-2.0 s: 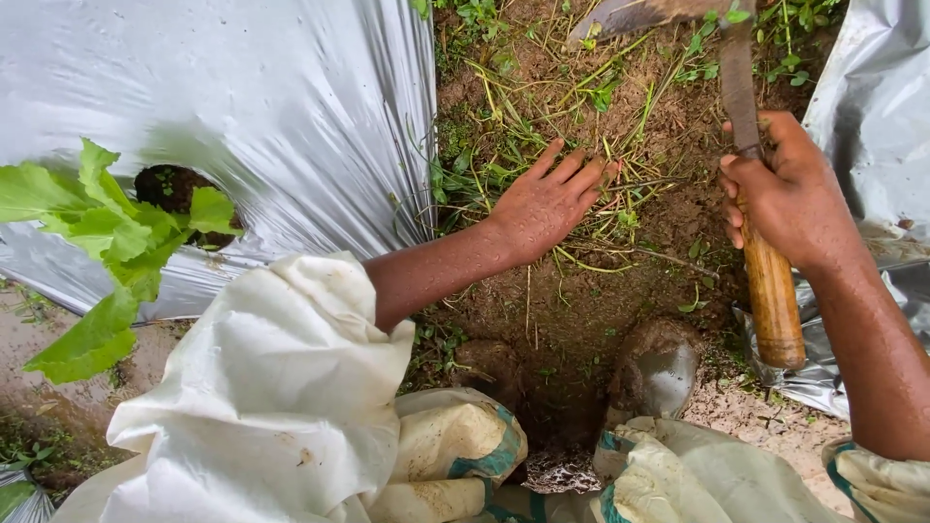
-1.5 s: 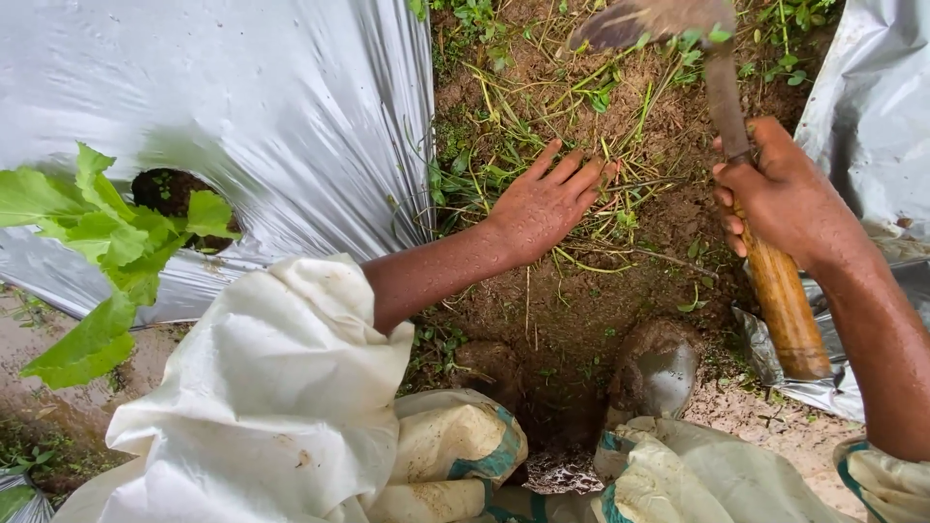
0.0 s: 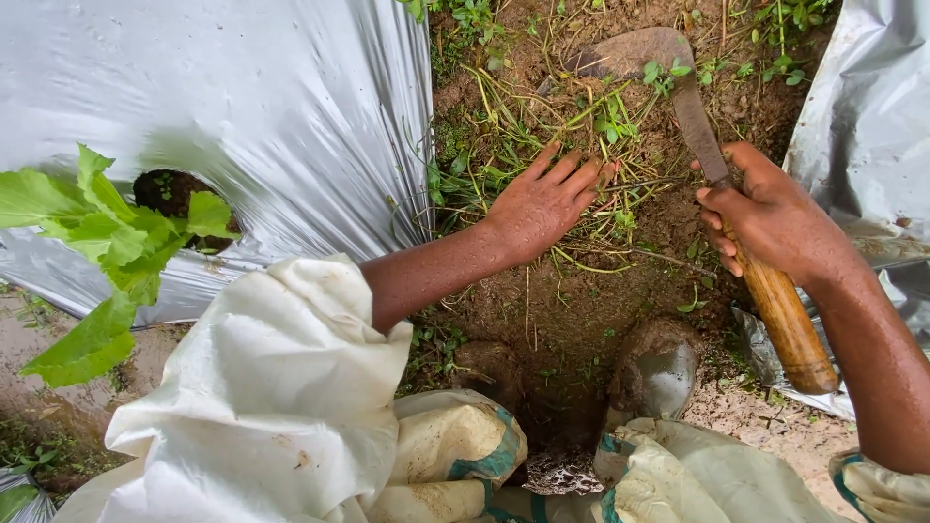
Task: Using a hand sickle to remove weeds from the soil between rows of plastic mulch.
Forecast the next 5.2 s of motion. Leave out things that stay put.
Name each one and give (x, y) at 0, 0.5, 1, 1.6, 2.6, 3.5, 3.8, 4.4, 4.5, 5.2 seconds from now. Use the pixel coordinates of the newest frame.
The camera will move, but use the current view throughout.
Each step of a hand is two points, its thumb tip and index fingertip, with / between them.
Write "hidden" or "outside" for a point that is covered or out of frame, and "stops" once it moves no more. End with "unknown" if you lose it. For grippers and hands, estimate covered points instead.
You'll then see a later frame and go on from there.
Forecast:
hand sickle with wooden handle: (712, 164) (750, 208) (747, 241) (835, 206) (771, 221) (868, 151) (850, 101) (854, 38) (858, 25) (839, 24)
pile of cut green weeds: (571, 180) (570, 184) (576, 192) (588, 192) (573, 193) (564, 221) (577, 219) stops
left hand: (577, 202)/(606, 172) (575, 200)/(626, 169) (561, 239)/(636, 172) (607, 272)/(665, 158) (616, 249)/(619, 190) (636, 270)/(691, 219) (669, 116)/(676, 42) outside outside outside
right hand: (707, 190)/(707, 181) (736, 238)/(737, 231) (733, 267)/(725, 247) (803, 235)/(820, 202) (761, 246)/(769, 228) (832, 170)/(861, 136) (812, 126)/(836, 95) (811, 67)/(836, 27) (814, 58)/(837, 13) (798, 58)/(817, 13)

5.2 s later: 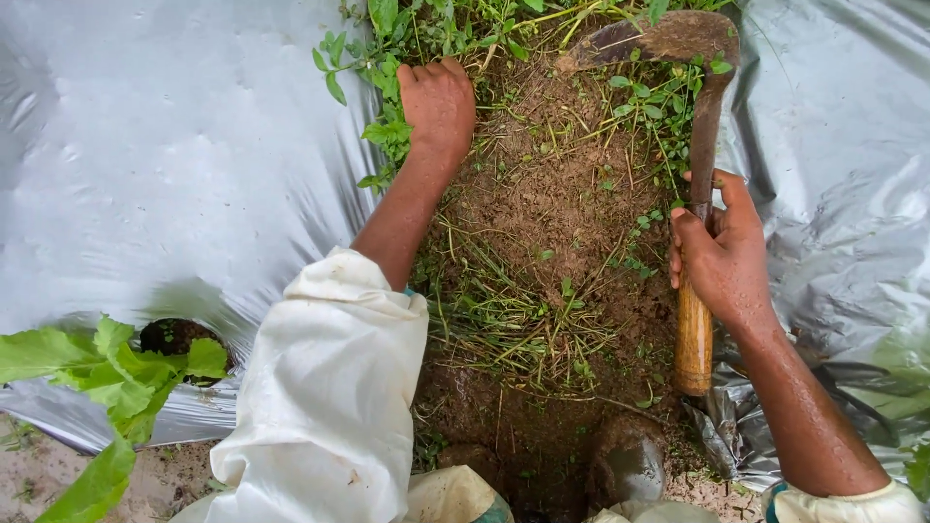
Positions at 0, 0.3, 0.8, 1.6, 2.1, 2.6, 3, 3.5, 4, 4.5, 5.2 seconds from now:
hand sickle with wooden handle: (700, 189) (680, 184) (652, 135) (715, 278) (614, 169) (593, 155) (593, 150) (598, 144) (590, 173) (599, 155) (613, 234)
long-stemmed weed clump: (516, 32) (506, 59) (531, 96) (542, 238) (535, 267) (527, 271) stops
left hand: (455, 94)/(442, 85) (459, 115)/(466, 104) (482, 159)/(498, 154) (499, 281)/(512, 272) (536, 322)/(530, 294) (545, 312)/(540, 296) (548, 314)/(545, 294) (548, 313)/(543, 294) (548, 312)/(542, 294) (550, 312)/(542, 293) (552, 303)/(545, 247)
right hand: (677, 211)/(684, 179) (661, 211)/(669, 179) (630, 148)/(643, 116) (698, 300)/(702, 265) (610, 186)/(606, 178) (590, 172)/(593, 172) (588, 168)/(592, 165) (585, 171)/(587, 161) (586, 189)/(584, 186) (589, 176)/(594, 173) (606, 254)/(610, 250)

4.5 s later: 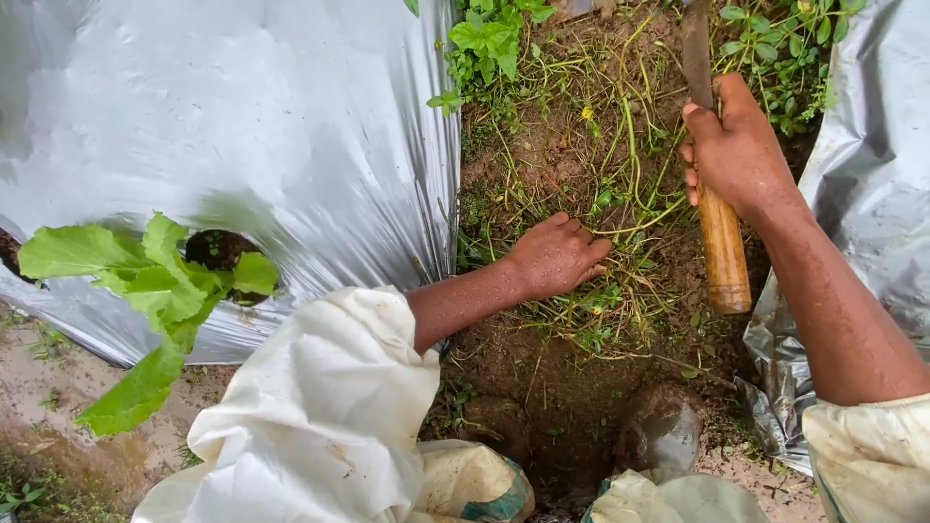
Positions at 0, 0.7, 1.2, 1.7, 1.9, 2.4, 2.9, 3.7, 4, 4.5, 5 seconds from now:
hand sickle with wooden handle: (700, 90) (697, 184) (751, 166) (771, 157) (723, 205) (711, 246) (716, 294) (715, 289) (810, 221) (682, 106) (634, 133)
pile of cut green weeds: (596, 288) (596, 288) (596, 288) (596, 288) (596, 288) (594, 279) (609, 302) (608, 296) (567, 280) stops
long-stemmed weed clump: (635, 183) (635, 183) (635, 183) (635, 183) (635, 183) (657, 216) (671, 255) (620, 260) stops
left hand: (599, 270)/(592, 250) (619, 252)/(617, 193) (604, 218)/(589, 156) (599, 218)/(587, 160) (598, 220)/(588, 164) (602, 241)/(598, 191) (637, 304)/(654, 243) (613, 283)/(616, 221) (598, 296)/(597, 227) stops
right hand: (684, 114)/(690, 111) (686, 205)/(688, 203) (735, 183)/(740, 177) (741, 180)/(754, 174) (711, 221)/(718, 223) (704, 270)/(705, 263) (711, 319)/(713, 308) (707, 307)/(706, 305) (783, 239)/(800, 219) (664, 126)/(669, 118) (633, 152)/(629, 143)

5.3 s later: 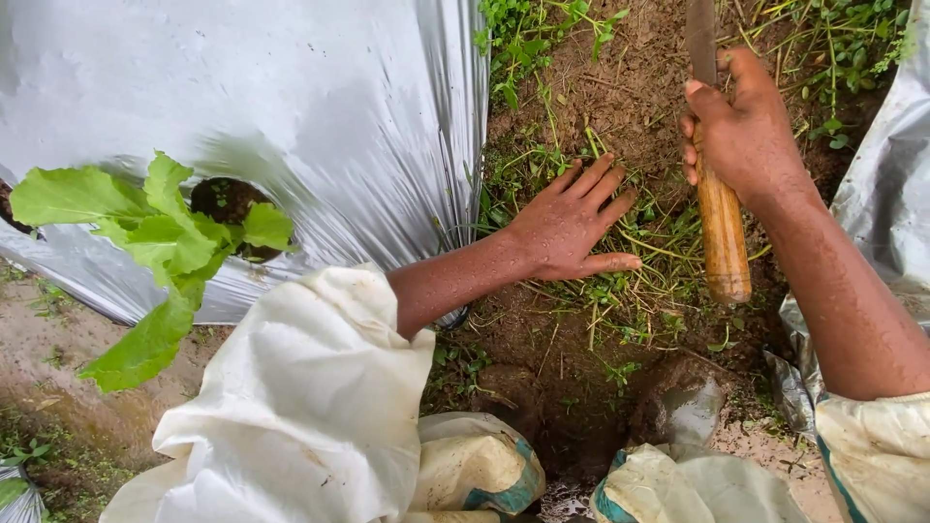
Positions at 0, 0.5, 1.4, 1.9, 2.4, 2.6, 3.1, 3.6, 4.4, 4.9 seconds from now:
hand sickle with wooden handle: (703, 70) (749, 75) (678, 124) (680, 142) (716, 145) (690, 148) (735, 134) (704, 165) (726, 226) (767, 140)
left hand: (636, 260)/(638, 192) (540, 73)/outside (514, 88)/(501, 90) (512, 111)/(502, 118) (514, 126)/(505, 138) (517, 128)/(507, 136) (556, 145)/(505, 144) (528, 153)/(517, 155) (574, 190)/(555, 183) (573, 205)/(564, 201)
right hand: (693, 85)/(699, 82) (729, 90)/(739, 88) (666, 140)/(670, 130) (677, 158)/(680, 148) (700, 166)/(707, 164) (678, 172)/(687, 171) (716, 151)/(725, 137) (692, 181)/(696, 171) (721, 255)/(725, 241) (743, 162)/(753, 145)

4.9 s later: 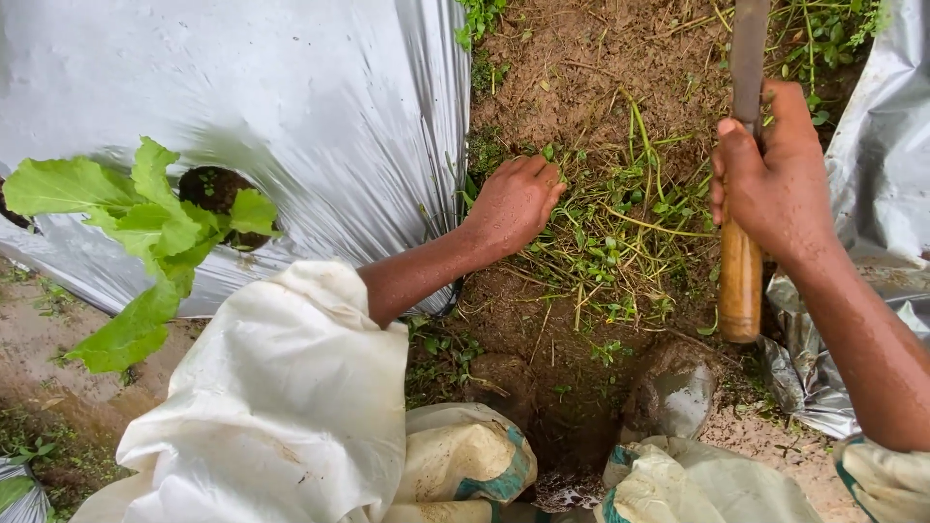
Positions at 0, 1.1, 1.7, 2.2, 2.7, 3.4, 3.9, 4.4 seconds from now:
hand sickle with wooden handle: (745, 108) (754, 235) (753, 220) (745, 244) (799, 187) (758, 166) (787, 240) (811, 247)
pile of cut green weeds: (610, 232) (621, 236) (623, 236) (633, 243) stops
long-stemmed weed clump: (648, 195) (656, 204) (662, 209) (671, 215) (678, 209) stops
left hand: (562, 187)/(554, 184) (591, 220)/(604, 179) (605, 216)/(609, 180) (609, 235)/(634, 182) (612, 232)/(633, 182) (611, 233)/(632, 183) (612, 239)/(635, 183) (624, 255)/(630, 187)
right hand: (723, 131)/(732, 114) (745, 260)/(750, 266) (742, 238)/(747, 244) (735, 269)/(735, 271) (776, 207)/(783, 199) (743, 186)/(744, 183) (775, 263)/(771, 259) (796, 271)/(803, 259)

